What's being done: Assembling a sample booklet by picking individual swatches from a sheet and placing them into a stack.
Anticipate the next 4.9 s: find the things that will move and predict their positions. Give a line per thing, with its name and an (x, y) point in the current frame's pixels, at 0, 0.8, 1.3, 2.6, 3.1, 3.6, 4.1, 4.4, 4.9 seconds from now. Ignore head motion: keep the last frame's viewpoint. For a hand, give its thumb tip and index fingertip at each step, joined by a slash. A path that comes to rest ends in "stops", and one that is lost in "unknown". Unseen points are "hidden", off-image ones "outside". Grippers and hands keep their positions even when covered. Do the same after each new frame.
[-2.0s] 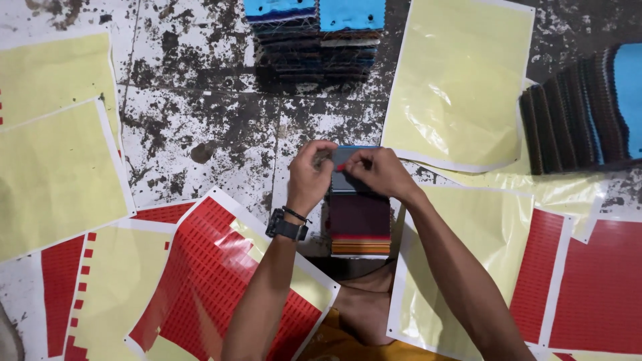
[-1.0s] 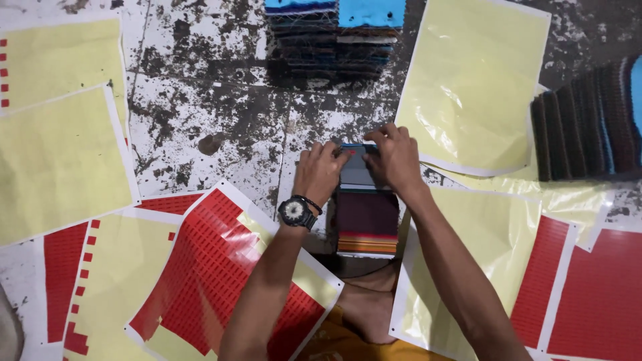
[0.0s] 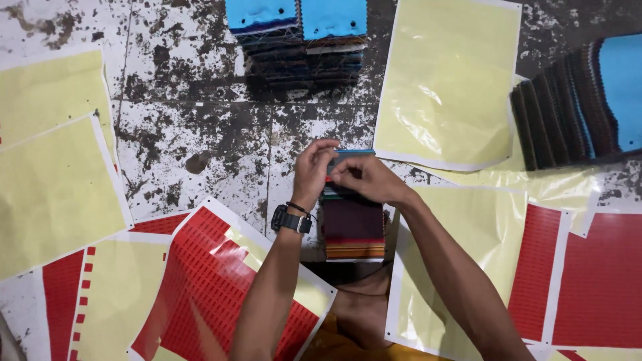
left hand: (331, 154)/(338, 145) (326, 158)/(318, 149) (334, 164)/(324, 154) (317, 147)/(317, 141) (327, 164)/(321, 153) (333, 167)/(323, 157) (322, 162)/(323, 155) (338, 187)/(341, 181) (343, 196)/(339, 177)
right hand: (336, 179)/(332, 179) (335, 158)/(336, 158) (355, 163)/(354, 159) (350, 174)/(347, 172) (342, 165)/(343, 164) (358, 165)/(357, 157) (362, 182)/(367, 178) (361, 204)/(366, 205) (350, 200)/(373, 214)

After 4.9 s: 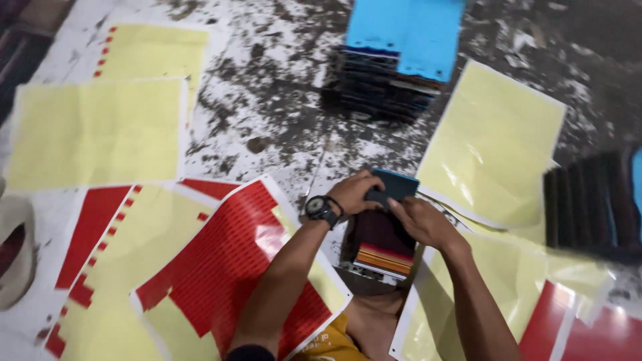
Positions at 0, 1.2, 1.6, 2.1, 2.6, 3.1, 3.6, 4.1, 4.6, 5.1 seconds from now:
fabric swatch booklet: (384, 227) (408, 203) stops
left hand: (380, 206)/(380, 189) (268, 225)/(268, 214) (268, 223)/(272, 216) (273, 227)/(276, 220) (281, 224)/(282, 221) (273, 220)/(278, 222) (286, 220)/(273, 199) (276, 212)/(266, 201) stops
right hand: (393, 206)/(408, 227) (288, 220)/(294, 219) (289, 224)/(299, 220) (290, 230)/(295, 222) (300, 223)/(291, 226) (292, 223)/(296, 219) (294, 214)/(293, 214) (294, 213)/(302, 206) (301, 203)/(299, 204) (290, 205)/(294, 205)

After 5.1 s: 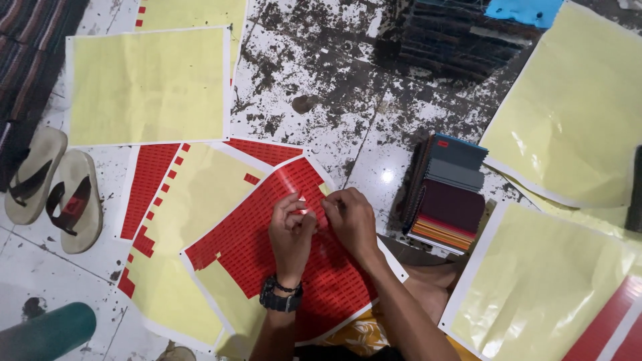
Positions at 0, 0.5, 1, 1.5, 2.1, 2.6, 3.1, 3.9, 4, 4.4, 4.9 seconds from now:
left hand: (312, 213)/(299, 195) (312, 209)/(287, 186) (308, 212)/(283, 193) (308, 212)/(288, 194) (312, 201)/(282, 185) (308, 201)/(282, 188) (307, 200)/(288, 190) (305, 199)/(285, 190) (305, 198)/(286, 187) (268, 194)/(256, 181) (260, 202)/(255, 184)
right hand: (325, 204)/(328, 203) (328, 204)/(338, 189) (326, 206)/(334, 202) (327, 199)/(325, 202) (323, 201)/(333, 197) (321, 202)/(329, 197) (322, 201)/(327, 197) (321, 197)/(324, 198) (322, 192)/(322, 194) (288, 231)/(302, 211) (317, 195)/(326, 191)

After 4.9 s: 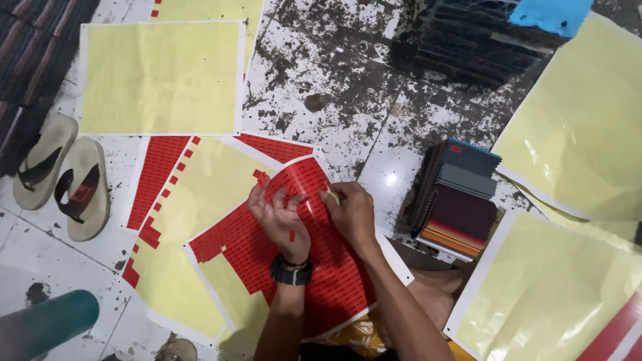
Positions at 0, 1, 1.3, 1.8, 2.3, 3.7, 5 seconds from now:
small red sticker: (292, 236) (293, 237) (290, 237) (294, 236) (295, 236) (305, 224) hidden
left hand: (263, 201)/(259, 183) (266, 204)/(259, 184) (266, 203)/(257, 184) (273, 201)/(263, 180) (276, 201)/(262, 184) (286, 189)/(286, 168) (438, 216)/(431, 187)
right hand: (322, 194)/(330, 190) (316, 195)/(324, 192) (314, 201)/(328, 192) (325, 199)/(332, 194) (327, 202)/(326, 194) (340, 215)/(344, 213) (461, 195)/(461, 191)

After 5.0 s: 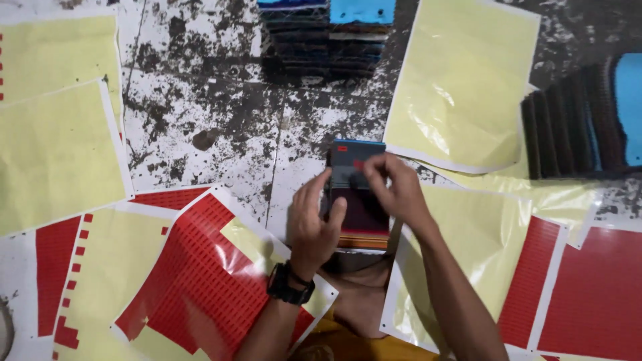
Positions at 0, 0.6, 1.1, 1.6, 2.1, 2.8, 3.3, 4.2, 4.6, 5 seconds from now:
small red sticker: hidden (305, 171) (345, 160) (338, 152) hidden hidden hidden hidden hidden hidden
left hand: (340, 199)/(332, 173) (311, 184)/(310, 179) (316, 172)/(315, 165) (322, 154)/(319, 146) (336, 152)/(325, 135) (320, 148)/(318, 134) (323, 159)/(333, 137) (325, 150)/(326, 135) (338, 152)/(325, 131) (334, 148)/(322, 129)
right hand: (365, 172)/(365, 169) (355, 141)/(350, 135) (349, 182)/(351, 164) (347, 160)/(343, 157) (349, 164)/(352, 153) (365, 165)/(370, 165) (349, 150)/(343, 141) (351, 154)/(348, 156) (355, 155)/(351, 140) (358, 145)/(362, 146)

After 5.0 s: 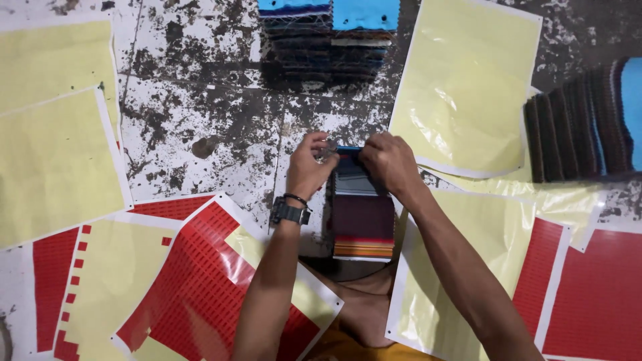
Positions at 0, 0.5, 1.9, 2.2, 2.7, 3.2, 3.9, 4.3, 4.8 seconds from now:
left hand: (338, 158)/(327, 138) (328, 146)/(334, 130) (340, 159)/(334, 142) (344, 161)/(334, 144) (333, 150)/(325, 137) (335, 134)/(342, 125) (327, 158)/(328, 146) (350, 160)/(336, 145) (340, 156)/(325, 140)
right hand: (362, 155)/(366, 156) (357, 167)/(353, 163) (351, 160)/(354, 161) (358, 164)/(357, 152) (371, 150)/(375, 155) (361, 167)/(357, 161) (357, 162)/(355, 160) (357, 166)/(358, 162) (370, 151)/(373, 155)

